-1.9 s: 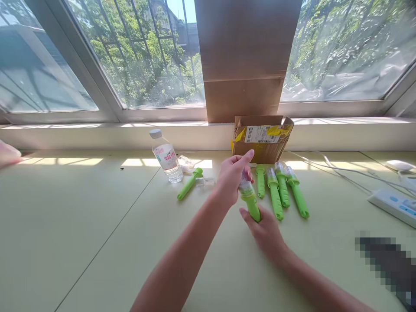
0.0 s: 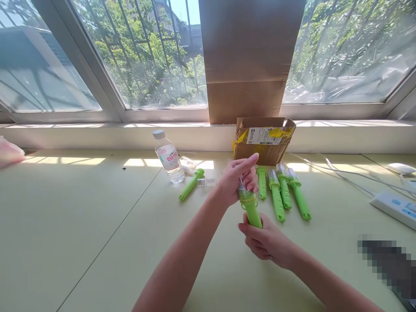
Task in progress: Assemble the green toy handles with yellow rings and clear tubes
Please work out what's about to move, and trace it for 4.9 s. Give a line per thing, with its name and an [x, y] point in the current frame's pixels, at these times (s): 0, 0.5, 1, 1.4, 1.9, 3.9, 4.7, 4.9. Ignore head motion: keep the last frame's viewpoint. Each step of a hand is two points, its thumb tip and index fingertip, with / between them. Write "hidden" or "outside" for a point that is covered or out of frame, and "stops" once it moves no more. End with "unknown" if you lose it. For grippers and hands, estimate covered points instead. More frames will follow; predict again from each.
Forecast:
green toy handle with yellow ring: [252, 214] [254, 217] [263, 220] [257, 220] [256, 228] [267, 199] [261, 192] [260, 190]
clear plastic tube: [244, 184] [246, 186] [259, 178] [252, 182] [249, 189] [270, 176] [265, 174] [265, 172]
green toy handle: [263, 183] [263, 183] hidden hidden hidden [254, 178] stops
left hand: [259, 153]/[245, 177] [265, 161]/[244, 178] [284, 162]/[269, 181] [275, 166]/[258, 182] [273, 173]/[250, 185] [259, 196]/[257, 196] [256, 188]/[257, 185] [256, 189]/[257, 184]
right hand: [239, 223]/[252, 229] [241, 229]/[254, 233] [246, 217]/[261, 232] [239, 229]/[255, 237] [239, 250]/[255, 248] [258, 204]/[258, 191] stops

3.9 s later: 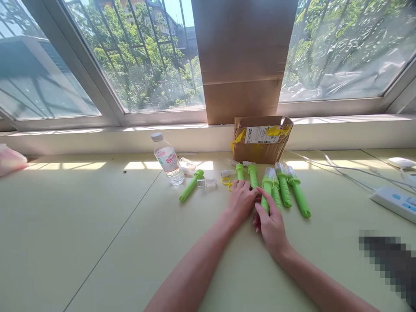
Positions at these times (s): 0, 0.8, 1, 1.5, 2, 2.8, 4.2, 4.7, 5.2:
green toy handle with yellow ring: [266, 198] [260, 191] stops
green toy handle: [254, 177] [253, 176] [252, 177] [259, 195] [257, 196] [251, 199] [242, 208] stops
left hand: [259, 195]/[257, 195] [255, 187]/[256, 184] [256, 188]/[256, 183] [249, 205]/[253, 200] [236, 203]/[233, 186] [228, 199]/[232, 200] [224, 198]/[230, 191] [227, 199]/[229, 195] [229, 198]/[229, 195]
right hand: [257, 203]/[257, 190] [257, 199]/[257, 189] [258, 200]/[256, 190] [251, 214]/[255, 188] [250, 210]/[244, 201] [249, 215]/[242, 197] [247, 219]/[238, 198] [254, 215]/[242, 198] [253, 215]/[242, 199]

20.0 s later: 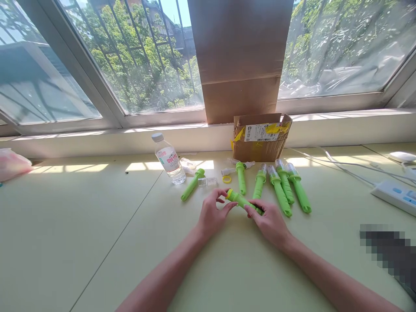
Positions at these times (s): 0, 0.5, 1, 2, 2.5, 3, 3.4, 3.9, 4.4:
right hand: [246, 205]/[244, 208] [246, 211]/[245, 205] [246, 210]/[243, 206] [246, 206]/[249, 221] [245, 210]/[243, 205] [246, 206]/[245, 213] [247, 210]/[243, 203] [246, 208]/[242, 206] [247, 211]/[245, 203]

